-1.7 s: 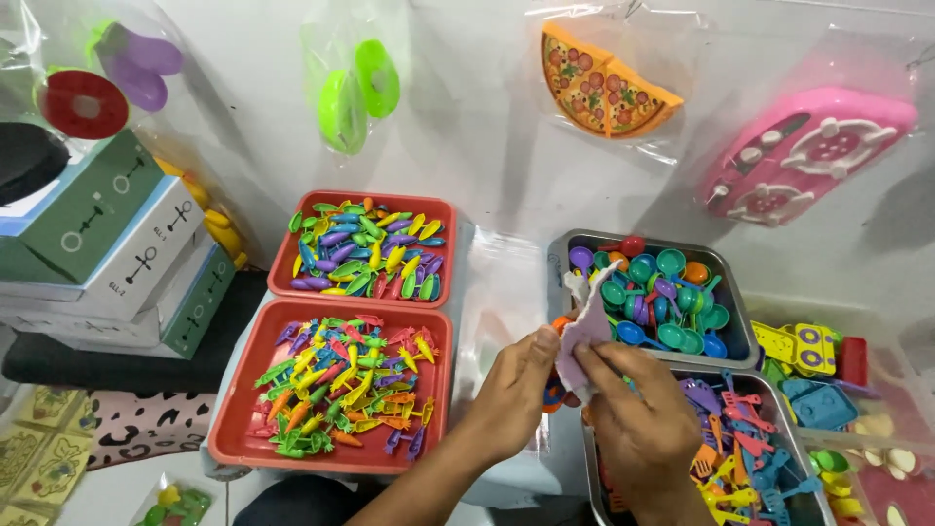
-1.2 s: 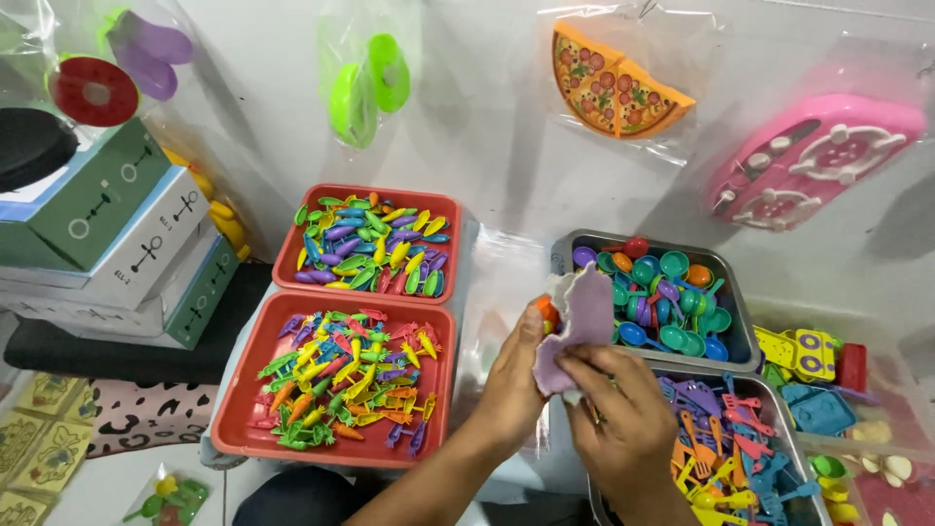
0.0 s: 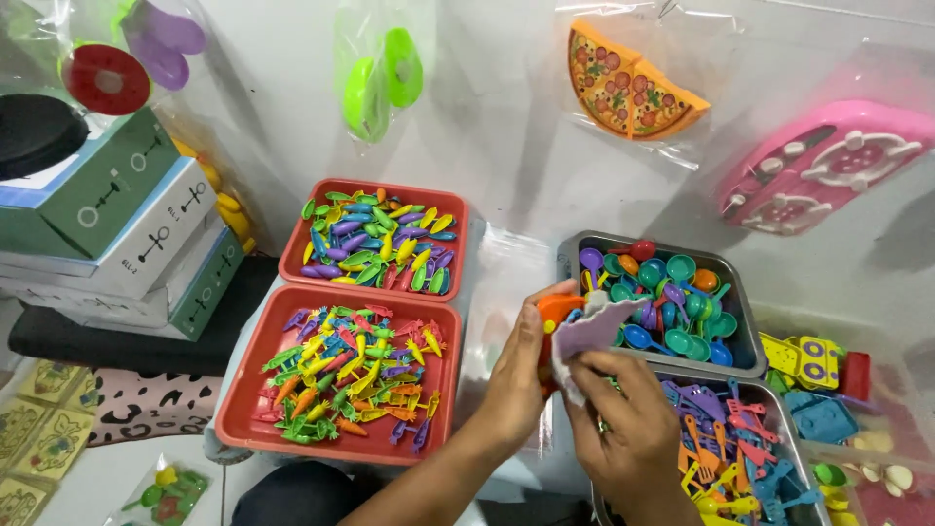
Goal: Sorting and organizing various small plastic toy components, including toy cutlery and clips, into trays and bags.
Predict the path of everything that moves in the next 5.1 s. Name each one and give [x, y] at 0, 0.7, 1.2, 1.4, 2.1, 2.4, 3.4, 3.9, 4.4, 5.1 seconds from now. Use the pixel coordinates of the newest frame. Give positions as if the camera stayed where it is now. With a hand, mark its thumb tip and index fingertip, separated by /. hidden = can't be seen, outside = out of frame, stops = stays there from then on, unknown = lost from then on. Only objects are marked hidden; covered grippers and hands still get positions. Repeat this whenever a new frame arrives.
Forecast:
orange toy stove: [555, 333] [585, 354] [556, 345] [534, 335] [521, 331] [537, 325] [565, 351] [535, 310] [561, 335] [577, 343]
purple and white cloth: [589, 336] [612, 360] [609, 335] [592, 356] [568, 375] [571, 378] [621, 366] [605, 392] [588, 352] [614, 353]
left hand: [526, 311]/[572, 284] [584, 359]/[592, 368] [552, 314]/[587, 305] [508, 291]/[560, 276] [482, 305]/[508, 269] [513, 343]/[538, 275] [587, 369]/[574, 349] [583, 357]/[526, 278] [561, 330]/[578, 283] [580, 337]/[602, 296]
right hand: [567, 399]/[567, 372] [610, 369]/[618, 358] [601, 383]/[613, 375] [583, 392]/[592, 392] [557, 435]/[557, 410] [560, 421]/[566, 404] [664, 350]/[643, 339] [638, 364]/[648, 340] [581, 390]/[589, 325] [607, 399]/[601, 339]

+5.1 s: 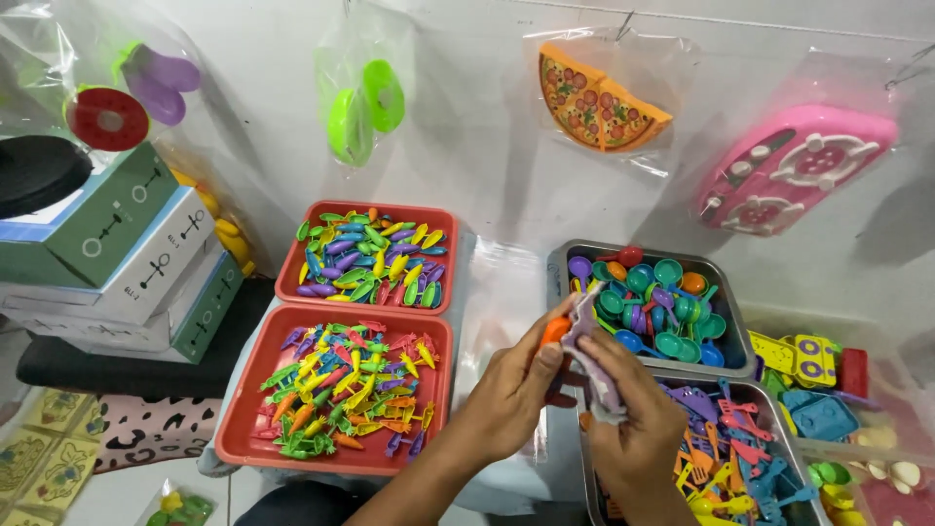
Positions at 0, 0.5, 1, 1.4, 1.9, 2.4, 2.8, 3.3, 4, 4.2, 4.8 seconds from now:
orange toy stove: [557, 348] [536, 347] [540, 328] [529, 328] [521, 338] [546, 368] [574, 355] [544, 337] [554, 323] [555, 325] [557, 346]
purple and white cloth: [595, 357] [591, 373] [556, 379] [544, 396] [552, 385] [588, 365] [620, 359] [651, 362] [563, 375] [560, 379] [614, 359]
left hand: [557, 341]/[581, 303] [521, 317]/[554, 282] [518, 317]/[557, 293] [501, 327]/[539, 291] [483, 306]/[537, 283] [542, 331]/[554, 304] [585, 388]/[551, 302] [519, 325]/[558, 317] [522, 331]/[552, 313] [524, 334]/[553, 313] [536, 336]/[575, 312]
right hand: [590, 402]/[581, 343] [593, 402]/[579, 336] [561, 433]/[546, 368] [529, 453]/[527, 395] [555, 429]/[548, 365] [580, 391]/[576, 331] [623, 356]/[622, 334] [650, 354]/[666, 339] [563, 416]/[553, 357] [556, 417]/[553, 362] [603, 379]/[603, 338]

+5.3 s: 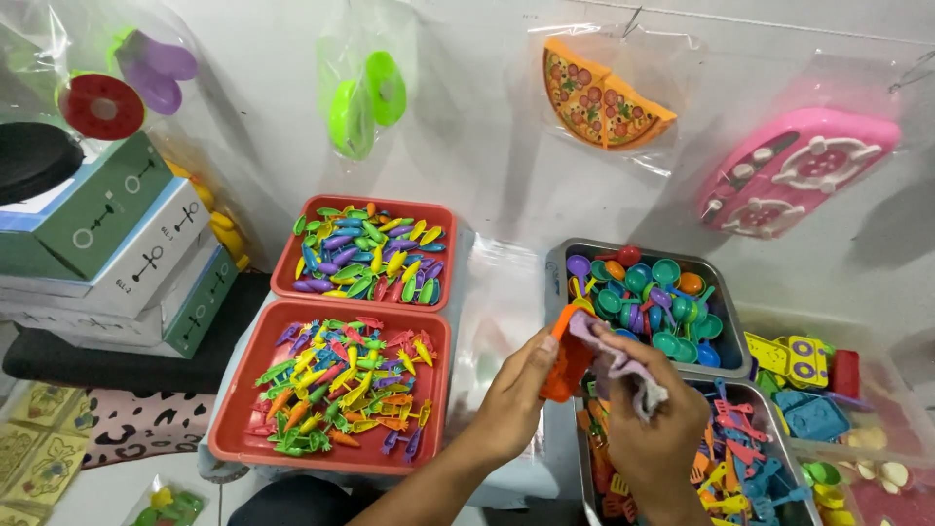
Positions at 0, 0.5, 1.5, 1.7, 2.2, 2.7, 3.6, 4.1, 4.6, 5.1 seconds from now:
orange toy stove: [567, 354] [555, 344] [562, 334] [552, 355] [575, 383] [576, 385] [567, 377] [562, 373] [545, 347] [545, 344]
purple and white cloth: [617, 364] [612, 364] [562, 407] [669, 391] [627, 401] [621, 403] [616, 402] [620, 384] [570, 355] [569, 357]
left hand: [546, 346]/[559, 329] [535, 333]/[566, 308] [554, 346]/[576, 324] [548, 337]/[568, 328] [584, 370]/[591, 357] [579, 368]/[591, 353] [566, 354]/[576, 349] [538, 341]/[565, 330] [530, 320]/[564, 293] [531, 322]/[566, 296]
right hand: [604, 374]/[603, 339] [608, 372]/[618, 342] [548, 411]/[547, 376] [664, 379]/[686, 362] [611, 370]/[606, 352] [606, 367]/[602, 347] [604, 360]/[598, 346] [593, 364]/[613, 317] [569, 383]/[570, 352] [557, 402]/[550, 359]

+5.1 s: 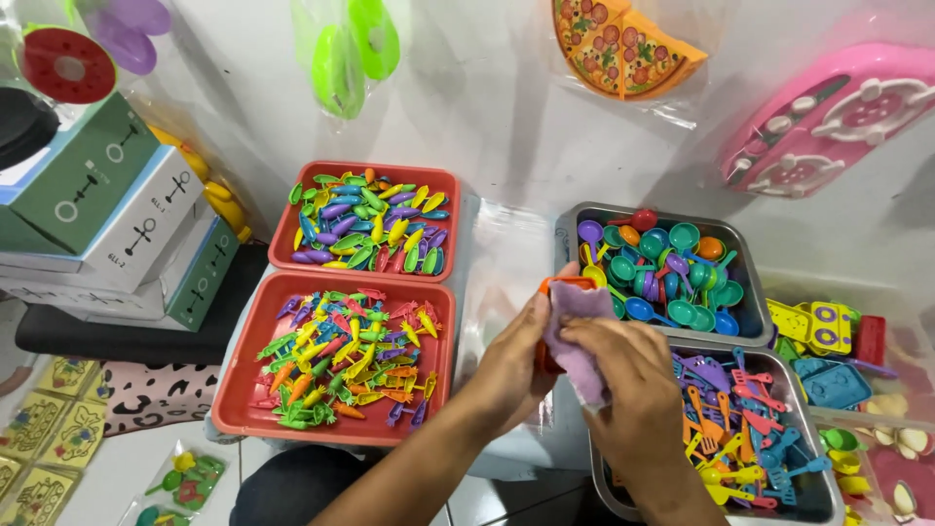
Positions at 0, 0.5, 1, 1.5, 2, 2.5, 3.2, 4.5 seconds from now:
orange toy stove: [552, 319] [547, 313] [547, 311] [543, 308] [556, 304] [559, 319] [545, 312] [492, 345]
purple and white cloth: [579, 333] [584, 339] [585, 337] [603, 360] [599, 360] [592, 354] [631, 334] [596, 350]
left hand: [538, 296]/[575, 267] [525, 288]/[563, 257] [524, 286]/[564, 252] [517, 283]/[558, 247] [529, 291]/[565, 251] [541, 300]/[578, 260] [522, 286]/[560, 257] [594, 363]/[571, 312]
right hand: [566, 380]/[558, 335] [584, 371]/[586, 327] [579, 375]/[579, 334] [581, 376]/[578, 344] [578, 367]/[579, 343] [581, 366]/[586, 343] [610, 354]/[623, 330] [605, 327]/[608, 323]

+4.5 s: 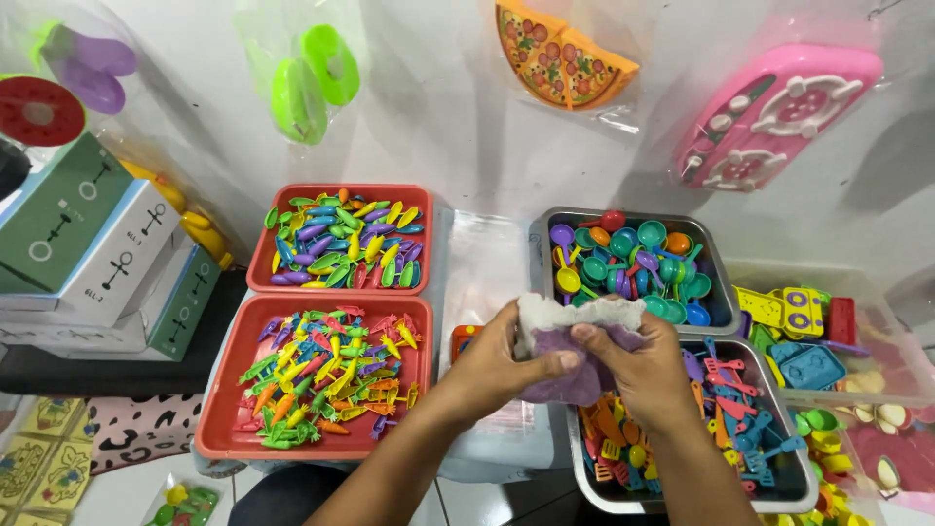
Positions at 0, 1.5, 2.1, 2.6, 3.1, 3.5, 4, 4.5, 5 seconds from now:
purple and white cloth: [571, 348] [563, 379] [508, 305] [485, 298] [463, 291] [447, 286] [451, 285] [471, 283] [503, 293]
left hand: [567, 360]/[546, 313] [545, 384]/[557, 377] [488, 307]/[495, 292] unknown
right hand: [580, 325]/[583, 321] [549, 373]/[573, 300] [748, 372]/[776, 375] [817, 503]/[829, 494] [794, 478]/[796, 475] [828, 475]/[837, 474] [798, 518]/[801, 511] [826, 506]/[835, 511] [870, 390]/[857, 345]

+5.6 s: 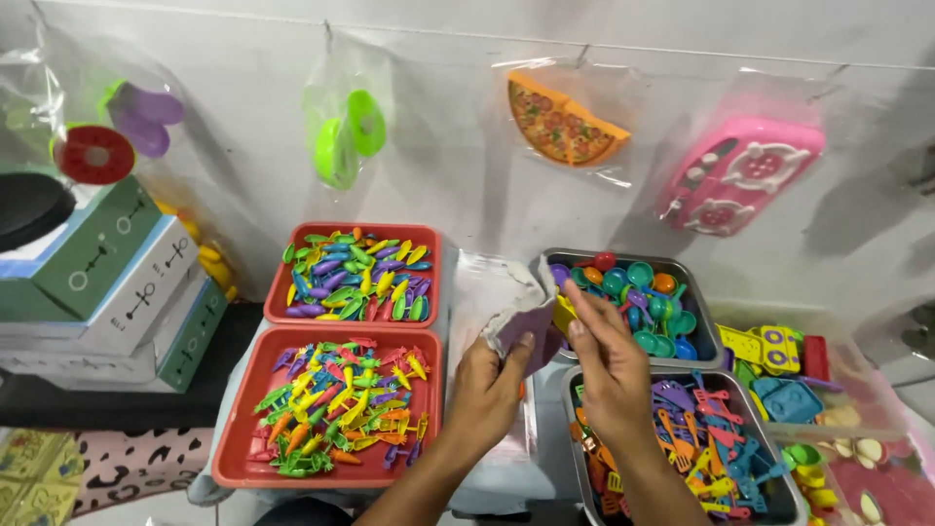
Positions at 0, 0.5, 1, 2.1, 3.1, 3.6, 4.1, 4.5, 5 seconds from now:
purple and white cloth: [524, 319] [545, 326] [522, 329] [519, 338] [508, 331] [529, 349] [528, 344] [522, 339] [525, 351]
small yellow toy pot: [565, 314] [578, 338] [554, 330] [547, 324] [540, 322] [542, 352] [524, 359] [529, 343] [534, 351]
left hand: [527, 345]/[528, 353] [553, 366]/[566, 341] [542, 354]/[546, 339] [527, 343]/[530, 330] [503, 346]/[516, 311] [503, 353]/[525, 340] [489, 341]/[511, 335] [499, 332]/[524, 342] [502, 328]/[536, 351]
right hand: [568, 333]/[558, 289] [565, 362]/[581, 318] [557, 354]/[554, 311] [549, 352]/[545, 308] [538, 353]/[559, 324] [523, 382]/[525, 330] [515, 390]/[518, 337] [516, 380]/[524, 316] [526, 379]/[539, 337]

